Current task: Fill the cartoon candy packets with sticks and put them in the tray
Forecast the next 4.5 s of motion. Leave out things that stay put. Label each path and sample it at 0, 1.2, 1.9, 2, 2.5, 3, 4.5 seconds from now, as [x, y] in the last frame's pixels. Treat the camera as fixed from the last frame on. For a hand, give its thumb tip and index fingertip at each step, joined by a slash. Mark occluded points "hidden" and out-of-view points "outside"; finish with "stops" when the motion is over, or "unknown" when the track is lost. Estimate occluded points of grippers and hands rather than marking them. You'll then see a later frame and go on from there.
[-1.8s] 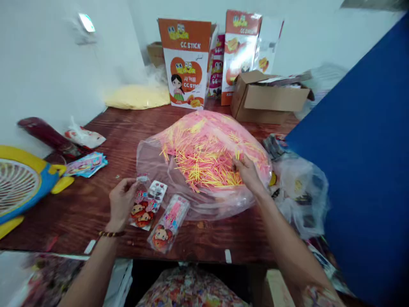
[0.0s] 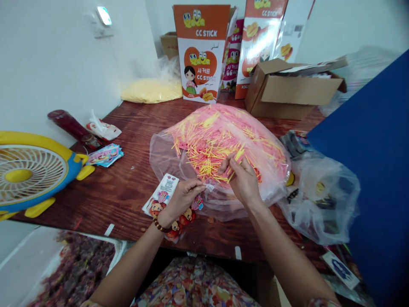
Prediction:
clear cartoon candy packet: [192, 207] [198, 199] [199, 187] [198, 187] [194, 193] [189, 201] [188, 208]
bunch of yellow and pink candy sticks: [234, 162] [217, 169] [206, 172] [205, 172] [201, 177] [193, 184] [194, 191]
left hand: [206, 187]/[204, 194] [206, 178]/[209, 180] [202, 169]/[206, 170] [201, 169]/[204, 168] [203, 181]/[205, 175] [197, 191]/[196, 189] [198, 197]/[189, 205]
right hand: [230, 158]/[228, 160] [217, 163]/[212, 155] [218, 169]/[216, 172] [216, 169]/[214, 173] [211, 166]/[214, 170] [198, 177]/[203, 180] [201, 179]/[199, 180]

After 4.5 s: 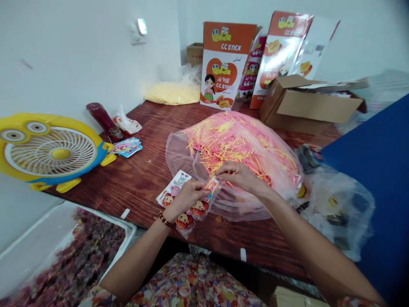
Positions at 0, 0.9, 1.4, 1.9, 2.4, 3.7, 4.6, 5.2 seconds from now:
clear cartoon candy packet: [204, 200] [202, 196] [188, 203] [197, 209] stops
clear cartoon candy packet: hidden hidden hidden hidden hidden [178, 193] [202, 201] [189, 201]
bunch of yellow and pink candy sticks: [210, 187] [206, 183] [191, 192] [196, 200] [196, 200] [196, 200] hidden hidden
bunch of mostly pink candy sticks: hidden hidden hidden hidden hidden [259, 162] [253, 164] [221, 191]
left hand: [213, 192]/[204, 199] [209, 192]/[208, 189] [192, 197]/[190, 192] [186, 197]/[184, 188] [179, 181]/[175, 176] [188, 174]/[184, 173] [213, 181]/[208, 181] [197, 178]/[192, 180]
right hand: [218, 177]/[216, 177] [238, 152]/[240, 157] [201, 184]/[205, 191] [225, 180]/[223, 184] [258, 165]/[257, 165] [257, 164]/[256, 167] [251, 161]/[249, 162] [218, 193]/[217, 192]

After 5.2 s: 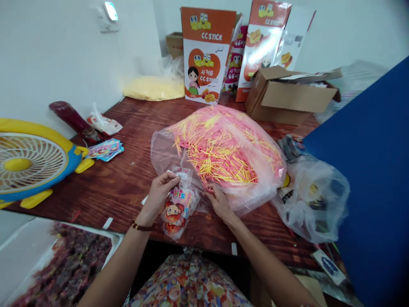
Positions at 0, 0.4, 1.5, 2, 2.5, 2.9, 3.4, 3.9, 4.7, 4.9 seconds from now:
clear cartoon candy packet: [176, 203] [182, 211] [180, 213] [184, 202] [185, 192] [176, 210] [177, 214] stops
bunch of mostly pink candy sticks: [210, 188] [214, 182] [207, 177] [191, 187] [191, 182] [182, 199] stops
left hand: [182, 179]/[177, 181] [192, 189]/[188, 191] [194, 191]/[194, 199] [193, 183]/[194, 187] [187, 179]/[192, 178] [180, 187]/[182, 192] [166, 183]/[165, 179] [166, 183]/[161, 178] [160, 178]/[160, 179] [159, 178]/[160, 177]
right hand: [206, 191]/[205, 190] [211, 179]/[210, 178] [207, 169]/[205, 170] [194, 186]/[187, 169] [201, 178]/[201, 182] [193, 190]/[194, 194] [217, 177]/[213, 179] [242, 161]/[241, 161] [240, 161]/[239, 162] [242, 156]/[239, 159]

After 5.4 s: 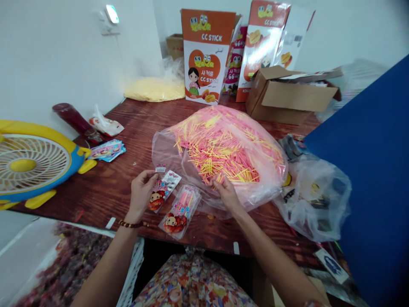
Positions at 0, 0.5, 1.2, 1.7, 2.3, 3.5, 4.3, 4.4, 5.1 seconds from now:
clear cartoon candy packet: [157, 192] [167, 205] [179, 210] [180, 212] [186, 203] [180, 190] [178, 188] [176, 193] [172, 200]
bunch of yellow and pink candy sticks: [218, 180] [212, 183] [200, 176] [208, 171] [196, 181] [185, 177] [182, 175] [181, 179] [178, 184]
left hand: [158, 175]/[159, 175] [177, 183]/[173, 184] [192, 194]/[190, 202] [193, 192]/[192, 199] [194, 185]/[194, 187] [180, 174]/[186, 174] [180, 170]/[185, 171] [181, 172]/[185, 171] [181, 189]/[181, 186]
right hand: [214, 180]/[212, 182] [209, 182]/[209, 182] [199, 180]/[200, 183] [208, 162]/[209, 162] [199, 169]/[192, 172] [210, 146]/[199, 145] [193, 169]/[196, 176] [194, 169]/[197, 176] [187, 178]/[192, 186]

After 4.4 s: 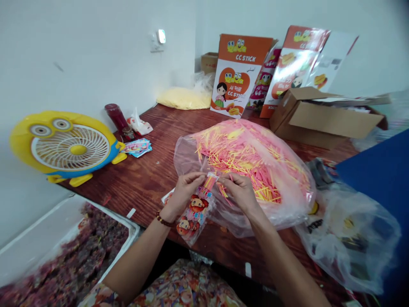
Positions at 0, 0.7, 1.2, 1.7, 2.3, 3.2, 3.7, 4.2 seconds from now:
clear cartoon candy packet: [201, 197] [203, 202] [200, 211] [215, 208] stops
bunch of yellow and pink candy sticks: [207, 185] [208, 189] [206, 201] [220, 201] stops
left hand: [207, 179]/[209, 178] [203, 194]/[201, 191] [195, 207]/[194, 194] [183, 186]/[178, 182] [177, 182]/[176, 182] [180, 180]/[179, 179] [177, 179]/[177, 178] [181, 178]/[178, 176]
right hand: [219, 178]/[220, 185] [209, 185]/[212, 193] [213, 200]/[214, 201] [277, 184]/[273, 186] [271, 194]/[269, 195] [268, 177]/[268, 176] [270, 178]/[265, 178] [262, 171]/[264, 175]

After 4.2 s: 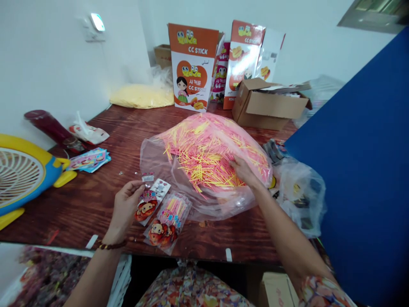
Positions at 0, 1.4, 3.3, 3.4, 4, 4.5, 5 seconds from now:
clear cartoon candy packet: [146, 202] [161, 219] [160, 221] [160, 221] [159, 220] [160, 221] [160, 224]
bunch of mostly pink candy sticks: hidden hidden hidden hidden hidden [222, 162] [206, 194]
left hand: [146, 186]/[144, 184] [171, 193]/[168, 195] [168, 195]/[165, 197] stops

